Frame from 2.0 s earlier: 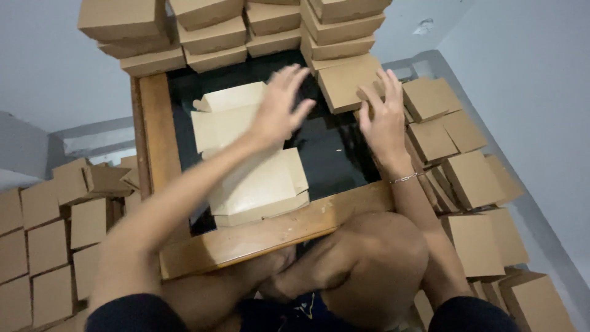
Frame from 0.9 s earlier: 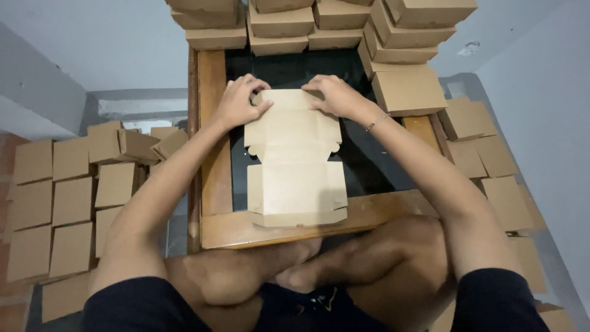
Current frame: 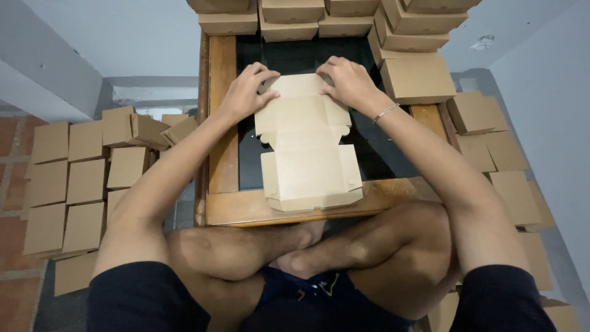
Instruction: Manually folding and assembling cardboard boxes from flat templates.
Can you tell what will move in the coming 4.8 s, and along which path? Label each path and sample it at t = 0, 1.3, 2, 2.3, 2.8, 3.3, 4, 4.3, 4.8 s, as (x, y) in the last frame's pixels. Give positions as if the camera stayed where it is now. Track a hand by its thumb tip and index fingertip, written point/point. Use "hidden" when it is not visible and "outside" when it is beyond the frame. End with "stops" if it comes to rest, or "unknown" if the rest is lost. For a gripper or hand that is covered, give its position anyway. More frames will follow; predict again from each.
left hand: (275, 95)/(275, 76) (275, 92)/(274, 74) (275, 93)/(270, 78) (266, 94)/(271, 75) (260, 94)/(265, 90) (267, 105)/(269, 103) (296, 129)/(296, 105) (299, 128)/(293, 108) (283, 124)/(275, 118)
right hand: (325, 91)/(321, 73) (324, 91)/(325, 86) (324, 88)/(326, 77) (327, 88)/(320, 69) (329, 92)/(326, 86) (308, 124)/(321, 118) (305, 117)/(311, 115) (302, 115)/(306, 111) (323, 114)/(327, 119)

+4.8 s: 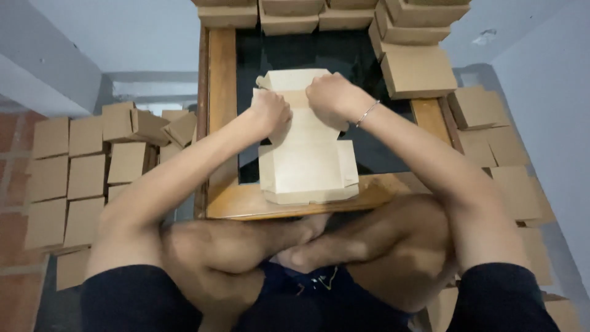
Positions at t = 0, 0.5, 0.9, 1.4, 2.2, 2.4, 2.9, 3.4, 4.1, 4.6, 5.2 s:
flat die-cut cardboard box template: (305, 144) (306, 140) (306, 139) (307, 139) (304, 139) (305, 140) (302, 129) (305, 129) (302, 116) (301, 113) (300, 110)
left hand: (286, 116)/(277, 110) (298, 110)/(296, 94) (290, 107)/(284, 97) (294, 103)/(276, 103) (296, 103)/(283, 97) (295, 103)/(283, 91) (290, 89)/(278, 78) (291, 95)/(287, 82) (277, 71)/(290, 67) (282, 64)/(299, 53) (283, 66)/(294, 62)
right hand: (326, 106)/(331, 112) (312, 102)/(313, 107) (312, 101)/(314, 104) (328, 101)/(332, 104) (326, 104)/(329, 104) (329, 112)/(336, 113) (325, 121)/(331, 114) (320, 139)/(324, 120) (340, 59)/(325, 66) (345, 113)/(343, 109) (325, 85)/(323, 67)

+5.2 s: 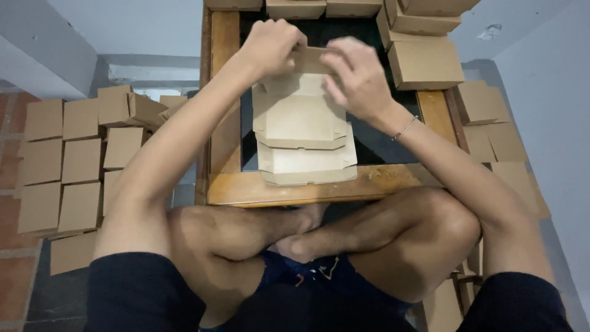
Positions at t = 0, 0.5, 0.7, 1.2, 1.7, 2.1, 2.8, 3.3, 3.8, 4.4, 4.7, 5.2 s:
flat die-cut cardboard box template: (300, 101) (299, 112) (299, 115) (301, 115) (299, 121) (300, 120) (297, 117) (304, 115) stops
left hand: (283, 56)/(294, 52) (293, 85)/(295, 68) (303, 113)/(303, 86) (308, 114)/(294, 76) (293, 123)/(277, 119) (301, 105)/(280, 103) (303, 116)/(294, 87) (306, 109)/(298, 83) (285, 114)/(276, 110) (300, 113)/(279, 105) (306, 116)/(290, 93) (310, 115)/(301, 106)
right hand: (326, 75)/(325, 57) (315, 101)/(318, 97) (312, 103)/(317, 101) (311, 100)/(323, 99) (320, 101)/(333, 99) (321, 105)/(330, 103) (307, 100)/(301, 91) (310, 105)/(303, 94) (325, 101)/(325, 99) (324, 96)/(324, 91) (322, 104)/(324, 100) (314, 140)/(322, 142)

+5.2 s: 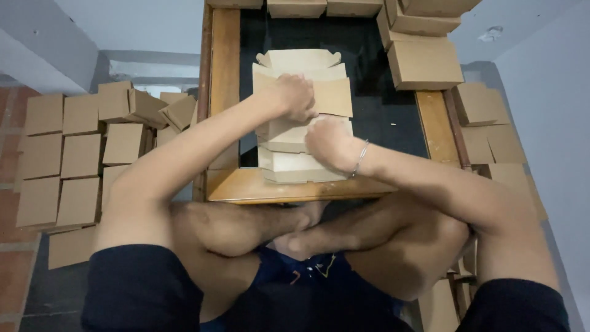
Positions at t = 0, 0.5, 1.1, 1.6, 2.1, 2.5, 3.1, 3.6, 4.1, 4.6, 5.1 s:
flat die-cut cardboard box template: (303, 115) (304, 109) (305, 102) (305, 100) (308, 106) (306, 116) stops
left hand: (311, 115)/(302, 106) (293, 82)/(303, 78) (292, 71)/(297, 75) (297, 73)/(298, 80) (308, 98)/(304, 97) (302, 136)/(315, 104) (312, 147)/(285, 123) (306, 156)/(279, 125) (308, 146)/(286, 125) (306, 138)/(293, 96) (308, 145)/(298, 102)
right hand: (315, 140)/(323, 142) (308, 127)/(302, 100) (302, 120)/(299, 104) (304, 118)/(295, 96) (291, 129)/(289, 132) (318, 82)/(307, 74) (323, 107)/(336, 108) (313, 109)/(324, 110) (311, 108)/(321, 115) (315, 107)/(325, 107) (317, 112)/(329, 109)

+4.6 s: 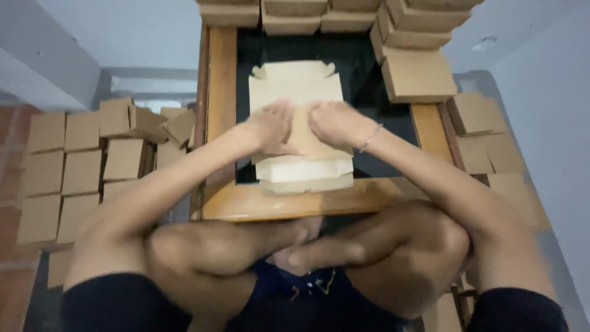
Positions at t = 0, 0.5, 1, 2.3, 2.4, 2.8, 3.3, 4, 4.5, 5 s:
flat die-cut cardboard box template: (301, 131) (302, 134) (304, 137) (309, 70) (310, 70) (308, 68) (318, 78) (300, 138) stops
left hand: (303, 152)/(290, 112) (305, 159)/(295, 117) (316, 161)/(303, 113) (271, 56)/(280, 54) (273, 56)/(280, 54) (269, 57)/(275, 52) (273, 50)/(298, 64) (285, 86)/(293, 77) (264, 92)/(266, 95) (257, 95)/(268, 90)
right hand: (311, 122)/(321, 122) (313, 127)/(325, 123) (306, 129)/(310, 124) (340, 66)/(334, 57) (344, 64)/(336, 55) (343, 65)/(334, 62) (332, 75)/(339, 78) (328, 96)/(325, 77) (337, 91)/(329, 82) (340, 92)/(330, 84)

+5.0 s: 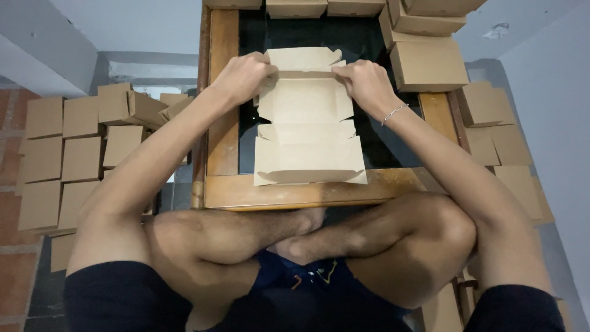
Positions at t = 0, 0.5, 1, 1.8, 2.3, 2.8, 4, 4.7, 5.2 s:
flat die-cut cardboard box template: (307, 125) (308, 130) (309, 126) (308, 126) (307, 130) (302, 126) (346, 92) (349, 95) (347, 98)
left hand: (257, 79)/(269, 74) (300, 105)/(293, 101) (298, 100)/(301, 79) (287, 98)/(283, 86) (297, 103)/(294, 80) (288, 85)/(285, 81) (285, 108)/(278, 105) (281, 126)/(282, 121) (281, 122)/(276, 113)
right hand: (345, 77)/(335, 68) (316, 97)/(316, 97) (315, 99)/(306, 79) (332, 102)/(333, 100) (337, 96)/(341, 97) (340, 91)/(343, 74) (314, 110)/(311, 97) (303, 140)/(297, 135) (294, 136)/(293, 135)

